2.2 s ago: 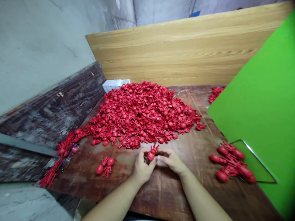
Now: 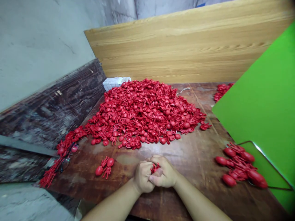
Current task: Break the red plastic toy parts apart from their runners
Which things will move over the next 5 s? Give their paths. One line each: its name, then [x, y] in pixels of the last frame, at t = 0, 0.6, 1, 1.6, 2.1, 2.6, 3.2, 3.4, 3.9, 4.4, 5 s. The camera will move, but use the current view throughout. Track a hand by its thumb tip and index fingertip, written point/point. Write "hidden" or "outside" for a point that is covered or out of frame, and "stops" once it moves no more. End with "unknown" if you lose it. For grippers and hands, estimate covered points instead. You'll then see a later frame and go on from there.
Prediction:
red plastic toy doll: [155, 168] [156, 168] [157, 170] [152, 153] [159, 157] [158, 162] [158, 158] [157, 159] [155, 160] [156, 159] [152, 156]
left hand: [159, 170]/[155, 179] [159, 171]/[157, 178] [160, 175]/[160, 173] [151, 157]/[152, 152] [159, 164]/[160, 163] [160, 165]/[157, 169] [161, 164]/[159, 170] [162, 165]/[160, 171] [161, 165]/[161, 172] [161, 162]/[161, 169] [151, 153]/[150, 156]
right hand: [149, 179]/[151, 173] [149, 176]/[152, 174] [150, 181]/[145, 158] [155, 155]/[155, 149] [157, 156]/[161, 155] [159, 152]/[155, 152] [160, 154]/[154, 151] [160, 156]/[154, 151] [158, 157]/[152, 153] [157, 156]/[154, 151] [155, 159]/[155, 151]

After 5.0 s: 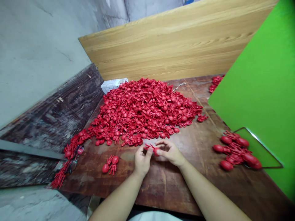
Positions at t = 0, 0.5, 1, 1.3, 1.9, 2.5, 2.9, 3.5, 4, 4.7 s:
red plastic toy doll: [153, 150] [155, 158] [154, 161] [153, 159] [157, 151] [158, 154] [158, 158] [156, 157] [158, 160] [157, 168]
left hand: [152, 148]/[152, 151] [160, 153]/[164, 159] [160, 156]/[163, 165] [159, 157]/[160, 164] [153, 151]/[153, 151] [152, 151]/[153, 154] [151, 152]/[153, 157] [160, 161]/[153, 162] [167, 168]/[153, 163] [151, 153]/[149, 163]
right hand: [156, 152]/[156, 145] [159, 167]/[151, 145] [160, 173]/[150, 152] [159, 170]/[150, 152] [156, 154]/[157, 155] [154, 157]/[160, 161] [154, 161]/[162, 166] [153, 159]/[159, 164] [156, 166]/[159, 167] [153, 172]/[159, 178]

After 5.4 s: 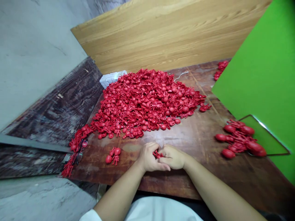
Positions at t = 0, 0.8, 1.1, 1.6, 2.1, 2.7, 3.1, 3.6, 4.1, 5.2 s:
red plastic toy doll: [158, 155] [156, 154] [156, 153] [157, 151] [156, 151] [155, 152] [160, 160] [151, 170] [126, 164] [110, 151]
left hand: [170, 172]/[158, 155] [168, 164]/[154, 158] [167, 168]/[155, 156] [167, 162]/[154, 155] [167, 159]/[155, 156] [165, 157]/[155, 156] [160, 173]/[156, 150] [153, 183]/[153, 149] [132, 166]/[132, 149] [115, 152]/[109, 147]
right hand: [158, 160]/[167, 162] [154, 160]/[162, 163] [154, 158]/[162, 162] [152, 157]/[162, 161] [151, 157]/[161, 162] [151, 157]/[158, 163] [164, 174]/[155, 163] [145, 212]/[147, 175] [115, 186]/[122, 171] [133, 174]/[137, 160]

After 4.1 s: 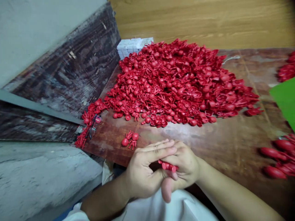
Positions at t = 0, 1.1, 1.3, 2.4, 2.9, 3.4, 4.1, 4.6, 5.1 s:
red plastic toy doll: [168, 166] [130, 136] hidden hidden hidden hidden hidden hidden hidden
pair of red plastic toy dolls: [130, 140] [130, 140] [137, 138] [105, 188] hidden hidden hidden hidden hidden
left hand: [174, 169]/[179, 149] [135, 138]/[128, 130] [145, 139]/[133, 131] [119, 187]/[115, 184] unknown
right hand: [161, 196]/[160, 171] [181, 182]/[177, 161] [215, 181]/[194, 162] outside/[275, 155] outside/[292, 159] outside outside [273, 121]/[269, 159] [244, 115]/[244, 146]

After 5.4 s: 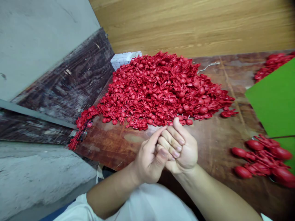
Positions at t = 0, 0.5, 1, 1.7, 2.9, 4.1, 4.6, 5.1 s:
left hand: [169, 153]/[167, 128] [179, 165]/[167, 127] [178, 161]/[170, 128] [181, 169]/[166, 127] [136, 127]/[135, 136] [150, 132]/[152, 122] [152, 133]/[150, 120] [153, 134]/[156, 131]
right hand: [175, 117]/[182, 144] [180, 117]/[187, 148] [185, 118]/[190, 149] [200, 116]/[189, 144] unknown

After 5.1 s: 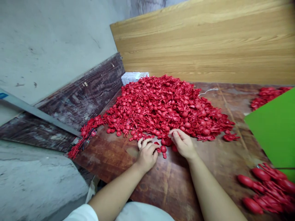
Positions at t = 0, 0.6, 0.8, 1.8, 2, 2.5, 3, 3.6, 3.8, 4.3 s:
red plastic doll half shell: [157, 147] [158, 153] [157, 154] [161, 160] [162, 163] [163, 168] [163, 158] [161, 156] stops
red plastic doll half with limbs: [172, 135] [172, 138] [172, 137] [173, 135] [176, 136] [175, 139] [173, 155] [167, 159] stops
left hand: [157, 150]/[160, 147] [160, 154]/[160, 152] [159, 155]/[158, 154] [168, 165]/[165, 159] [170, 174]/[166, 161] [169, 180]/[165, 166] [168, 165]/[164, 153] stops
right hand: [174, 132]/[169, 134] [169, 137]/[164, 135] [168, 136]/[166, 136] [170, 135]/[166, 131] [171, 134]/[167, 137] [173, 138]/[170, 139] [173, 152]/[165, 148] [167, 158]/[164, 151] [168, 157]/[166, 151] [166, 160]/[165, 154]

